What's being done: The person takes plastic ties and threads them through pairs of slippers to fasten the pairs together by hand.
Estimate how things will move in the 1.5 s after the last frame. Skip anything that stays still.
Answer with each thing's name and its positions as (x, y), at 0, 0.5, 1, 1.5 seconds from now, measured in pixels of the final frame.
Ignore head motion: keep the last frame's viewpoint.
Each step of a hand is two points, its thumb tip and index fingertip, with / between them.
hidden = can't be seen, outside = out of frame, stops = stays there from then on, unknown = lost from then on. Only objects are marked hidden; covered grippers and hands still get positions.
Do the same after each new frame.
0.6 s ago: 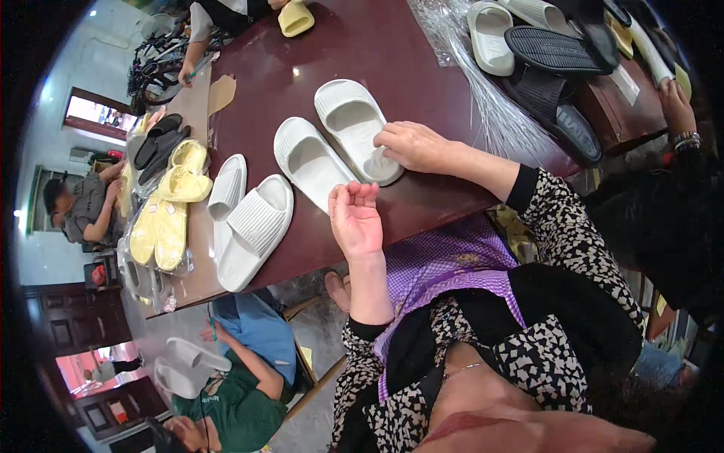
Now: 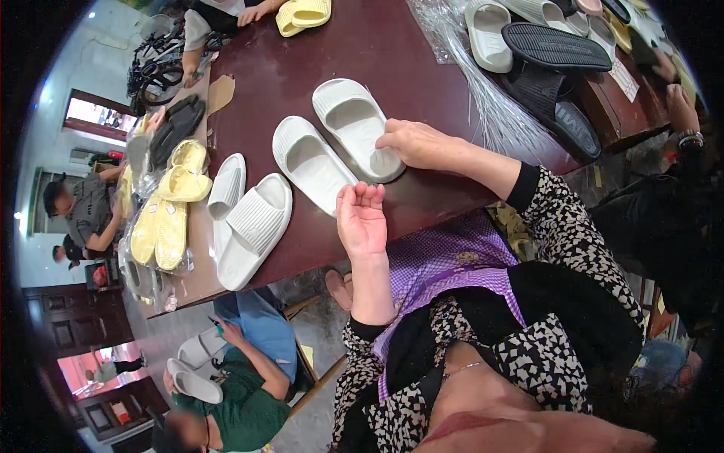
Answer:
thin clear plastic tie: (369, 168) (380, 193) (392, 219) (354, 153)
left hand: (345, 190)/(348, 188) (343, 195)/(346, 194) (347, 211)/(351, 212) (323, 158)/(327, 159)
right hand: (392, 148)/(381, 145) (400, 165)/(393, 161) (407, 197)/(399, 191) (376, 137)/(374, 134)

